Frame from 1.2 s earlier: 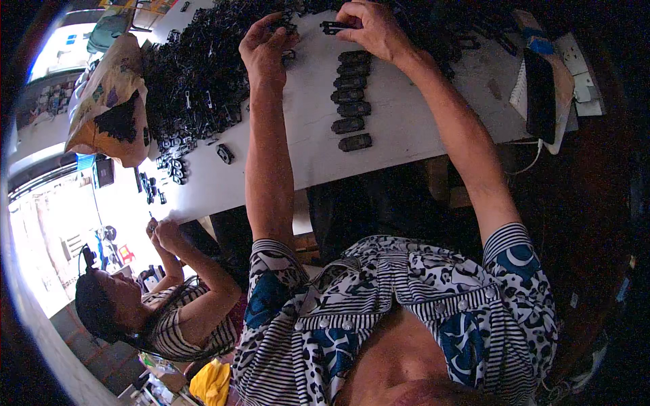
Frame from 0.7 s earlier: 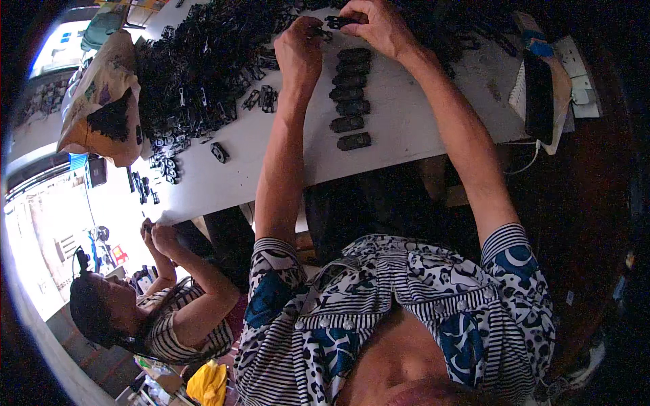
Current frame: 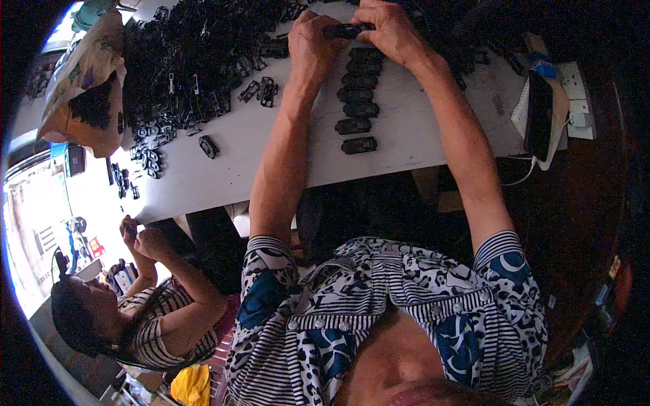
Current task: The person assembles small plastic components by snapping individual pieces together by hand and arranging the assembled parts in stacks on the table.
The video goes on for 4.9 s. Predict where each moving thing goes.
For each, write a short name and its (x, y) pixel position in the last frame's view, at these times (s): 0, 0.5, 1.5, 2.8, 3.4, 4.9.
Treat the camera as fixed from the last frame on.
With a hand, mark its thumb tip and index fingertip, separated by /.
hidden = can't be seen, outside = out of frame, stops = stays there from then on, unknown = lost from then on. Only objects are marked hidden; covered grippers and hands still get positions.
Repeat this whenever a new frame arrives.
bunch of assembled black plastic clips: (359, 98) (359, 98) (338, 92) (300, 110) (274, 119) (199, 149)
left hand: (342, 42)/(336, 23) (351, 37)/(341, 12) (347, 135)/(354, 114) (325, 116)/(289, 98) unknown
right hand: (361, 34)/(356, 21) (363, 28)/(361, 23) (359, 71)/(341, 49) (323, 86)/(313, 61) (302, 115)/(274, 98) (351, 33)/(344, 19)

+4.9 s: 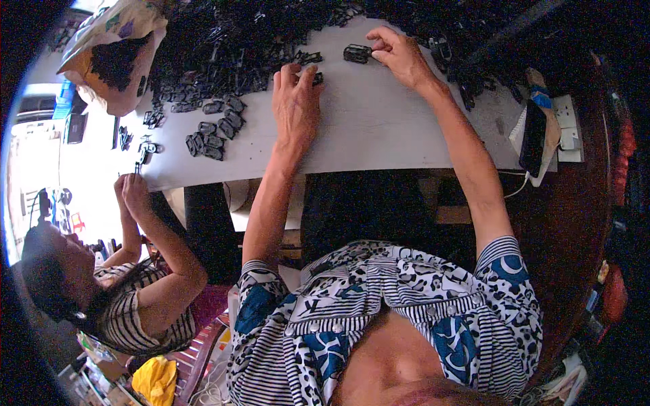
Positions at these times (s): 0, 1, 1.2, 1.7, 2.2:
black plastic clip frame: (357, 54) (377, 89) stops
black plastic clip frame: (312, 78) (351, 138) (351, 138) (334, 98) (298, 102)
black plastic clip frame: hidden (405, 54) (406, 57) (403, 84) (397, 83)
left hand: (316, 87)/(316, 67) (375, 93)/(372, 78) (370, 100)/(371, 86) (335, 121)/(337, 112) (362, 101)/(362, 86)
right hand: (373, 52)/(369, 39) (405, 59)/(409, 51) (402, 68)/(405, 60) (401, 92)/(397, 69) (399, 92)/(400, 76)

